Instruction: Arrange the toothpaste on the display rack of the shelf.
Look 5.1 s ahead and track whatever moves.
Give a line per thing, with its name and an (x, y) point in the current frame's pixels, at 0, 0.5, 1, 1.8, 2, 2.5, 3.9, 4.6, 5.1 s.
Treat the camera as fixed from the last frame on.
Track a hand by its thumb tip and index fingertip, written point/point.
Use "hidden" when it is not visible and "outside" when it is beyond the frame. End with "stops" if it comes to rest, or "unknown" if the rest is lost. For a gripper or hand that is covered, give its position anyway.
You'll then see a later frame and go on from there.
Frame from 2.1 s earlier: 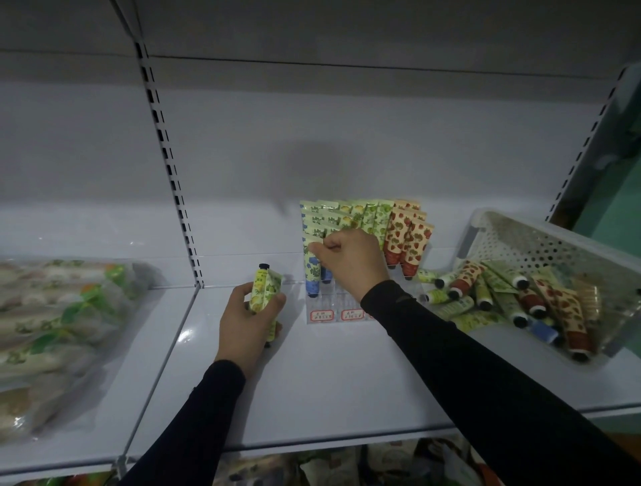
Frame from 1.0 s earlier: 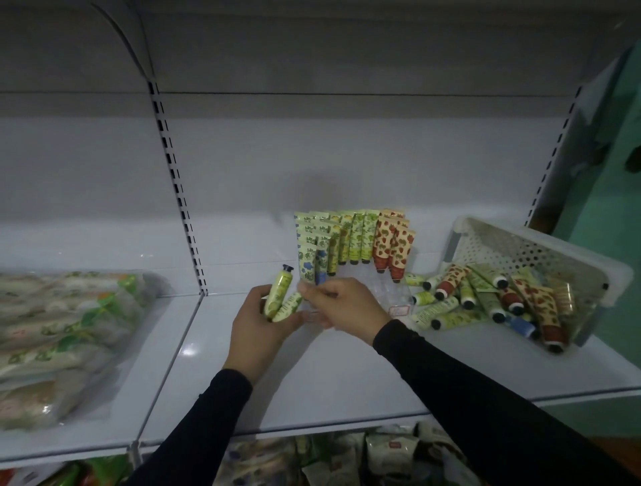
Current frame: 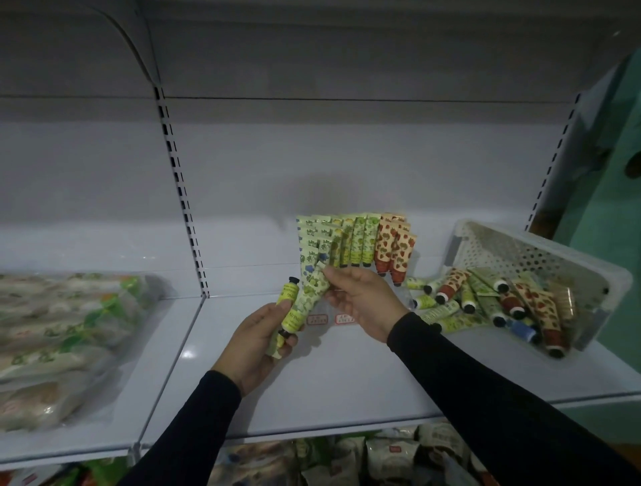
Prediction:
green patterned tube: (306, 300) (313, 298) (365, 260) (358, 250) (358, 250) (358, 250) (365, 249) stops
yellow-green tube with black cap: (284, 306) (286, 305) (268, 300) (266, 299) (265, 300) (265, 299) (323, 311) (354, 307) (367, 248)
left hand: (292, 303)/(298, 314) (299, 310)/(299, 314) (273, 300)/(274, 301) (268, 300)/(269, 301) (270, 299)/(270, 301) (269, 299)/(270, 302) (329, 308)/(332, 318) (355, 301)/(356, 301) (318, 232)/(314, 227)
right hand: (324, 269)/(320, 276) (332, 273)/(327, 277) (379, 236)/(375, 240) (365, 223)/(369, 238) (365, 223)/(371, 240) (368, 224)/(377, 242) (336, 272)/(333, 268) (347, 279)/(347, 276) (377, 225)/(375, 237)

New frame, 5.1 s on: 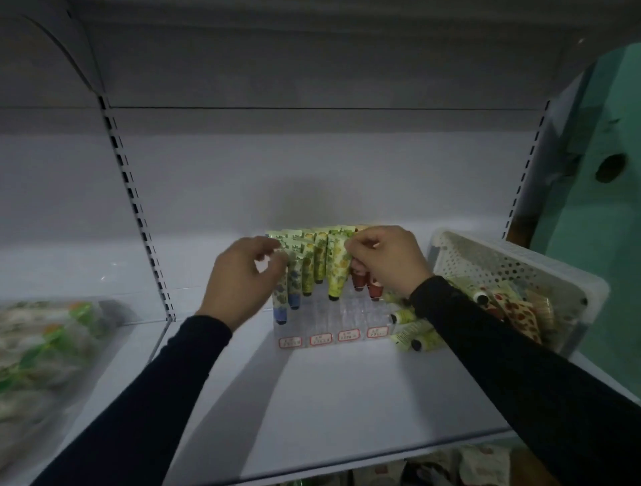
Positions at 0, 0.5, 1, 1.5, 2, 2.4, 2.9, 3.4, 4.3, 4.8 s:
yellow-green tube with black cap: (339, 266) (323, 257) (321, 264) stops
yellow-green tube with black cap: hidden hidden hidden hidden hidden hidden hidden (446, 339) (442, 345) (427, 346)
left hand: (284, 250)/(281, 244) (310, 263)/(292, 228) (306, 266)/(294, 232) (305, 268)/(294, 234) (305, 268)/(294, 234) (305, 268)/(296, 230) (330, 254)/(320, 221) (449, 345)/(436, 307) (444, 357)/(426, 328) (410, 361)/(398, 342)
right hand: (349, 240)/(347, 253) (330, 230)/(343, 253) (325, 239)/(337, 262) (321, 239)/(332, 256) (320, 241)/(334, 259) (323, 237)/(339, 257) (384, 257)/(386, 252) (468, 349)/(469, 340) (462, 335)/(473, 340) (459, 348)/(476, 357)

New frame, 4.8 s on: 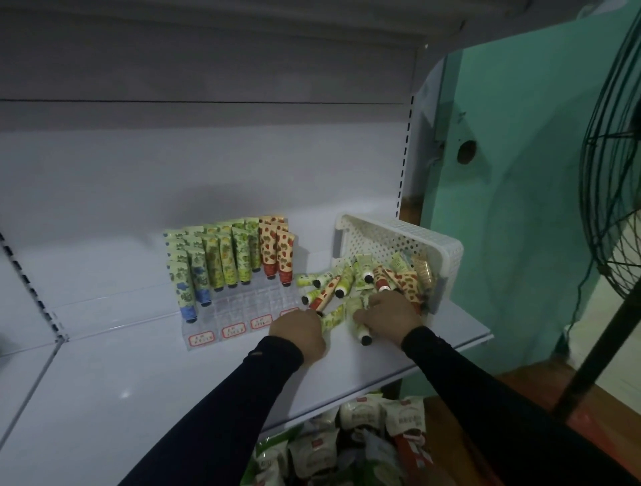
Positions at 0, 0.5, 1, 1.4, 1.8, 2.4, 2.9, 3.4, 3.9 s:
yellow-green tube with black cap: (360, 321) (344, 298) (311, 295) (293, 283) (252, 266) (215, 268) (213, 273) stops
green patterned tube: hidden (307, 323) (263, 333) (243, 329) (137, 308) (146, 321) stops
yellow-green tube with black cap: (333, 319) (305, 294) (262, 297) (234, 297) (104, 289) (122, 308) stops
left hand: (318, 334)/(309, 320) (314, 317)/(317, 318) (270, 304)/(274, 321) (247, 317)/(250, 312) (133, 294)/(146, 302) (141, 313)/(151, 320) stops
right hand: (358, 315)/(371, 320) (336, 279)/(329, 289) (309, 284)/(313, 288) (292, 265)/(305, 280) (258, 246)/(258, 251) (217, 244)/(226, 261) (211, 249)/(215, 257) (210, 245)/(217, 259) (210, 247)/(217, 263)

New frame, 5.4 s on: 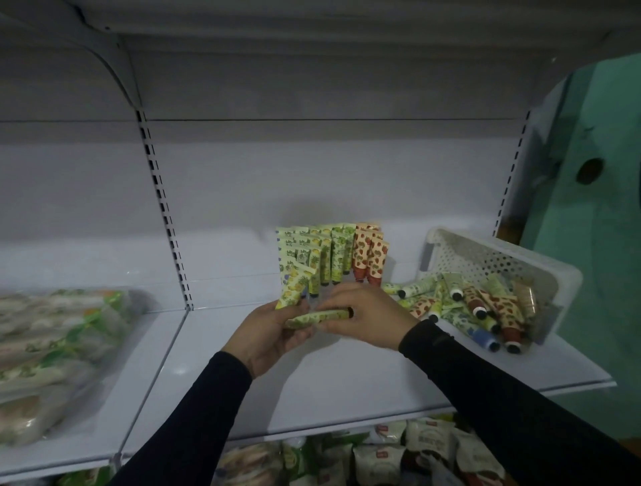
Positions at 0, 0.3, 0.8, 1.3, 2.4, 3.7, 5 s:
green patterned tube: (319, 318) (320, 313) (322, 370) (326, 309) (355, 258) (347, 249) (345, 258)
yellow-green tube with black cap: (293, 287) (282, 282) (298, 296) (299, 303) (244, 290) (249, 301) (248, 302)
left hand: (311, 308)/(314, 306) (297, 296)/(302, 300) (316, 317)/(318, 317) (314, 317)/(326, 321) (256, 300)/(257, 302) (258, 314)/(258, 317) (258, 313)/(257, 315)
right hand: (318, 321)/(312, 307) (329, 306)/(320, 288) (321, 331)/(310, 327) (344, 286)/(339, 277) (370, 238)/(368, 239) (358, 227)/(358, 239) (351, 232)/(355, 247)

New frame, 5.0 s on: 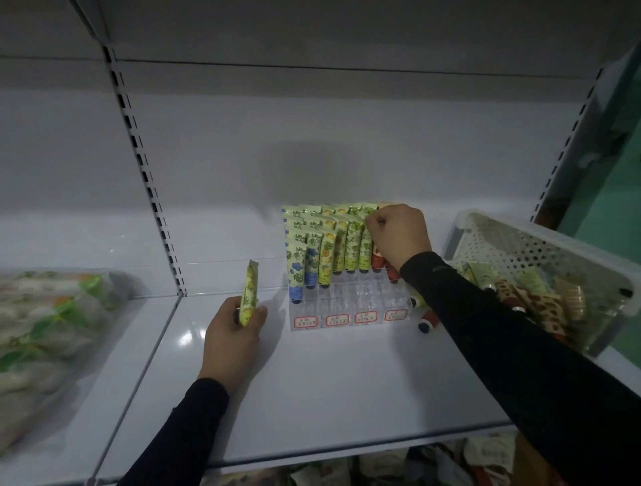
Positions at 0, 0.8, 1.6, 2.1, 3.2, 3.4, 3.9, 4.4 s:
yellow-green tube with black cap: (248, 293) (250, 292) (250, 292) (254, 286) (368, 271) (371, 252) (347, 249) (343, 254)
left hand: (260, 306)/(259, 309) (260, 306)/(260, 312) (260, 306)/(259, 310) (267, 304)/(262, 302) (283, 320)/(278, 319) (287, 333)/(265, 335) (287, 336)/(267, 324) (286, 335)/(267, 325)
right hand: (371, 213)/(376, 232) (361, 210)/(363, 218) (358, 216)/(370, 234) (380, 226)/(385, 255) (385, 234)/(381, 240) (383, 219)/(381, 228) (353, 220)/(358, 240) (345, 227)/(350, 244)

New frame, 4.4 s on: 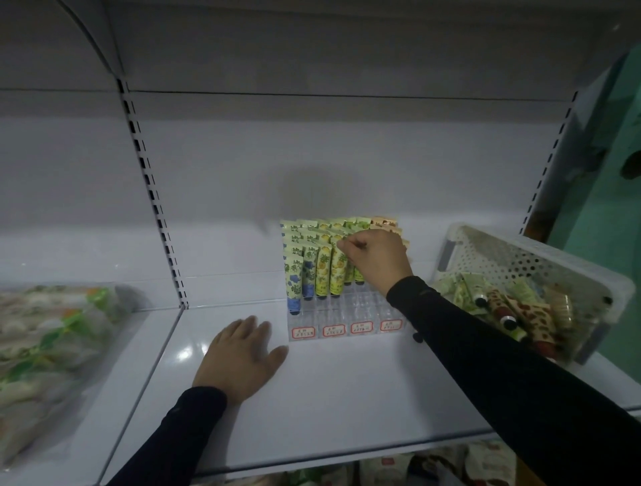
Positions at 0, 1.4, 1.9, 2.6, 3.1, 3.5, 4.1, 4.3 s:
cream tube with red pattern: (426, 328) (426, 328) (426, 328) (438, 306) (447, 290) (435, 275) (421, 319) (416, 327)
pale green tube with black cap: hidden hidden (467, 310) (459, 309) (468, 303) (449, 313) (398, 332) (393, 339)
left hand: (284, 345)/(266, 336) (278, 334)/(265, 323) (430, 335)/(416, 303) (441, 315)/(438, 309) (444, 300)/(452, 304) (455, 276)/(469, 289) (413, 311)/(435, 320) (412, 318)/(427, 324)
right hand: (340, 240)/(345, 256) (402, 252)/(400, 268) (481, 318)/(486, 307) (465, 290)/(487, 289) (496, 283)/(498, 289) (470, 313)/(467, 293) (437, 300)/(418, 299) (432, 303)/(414, 299)

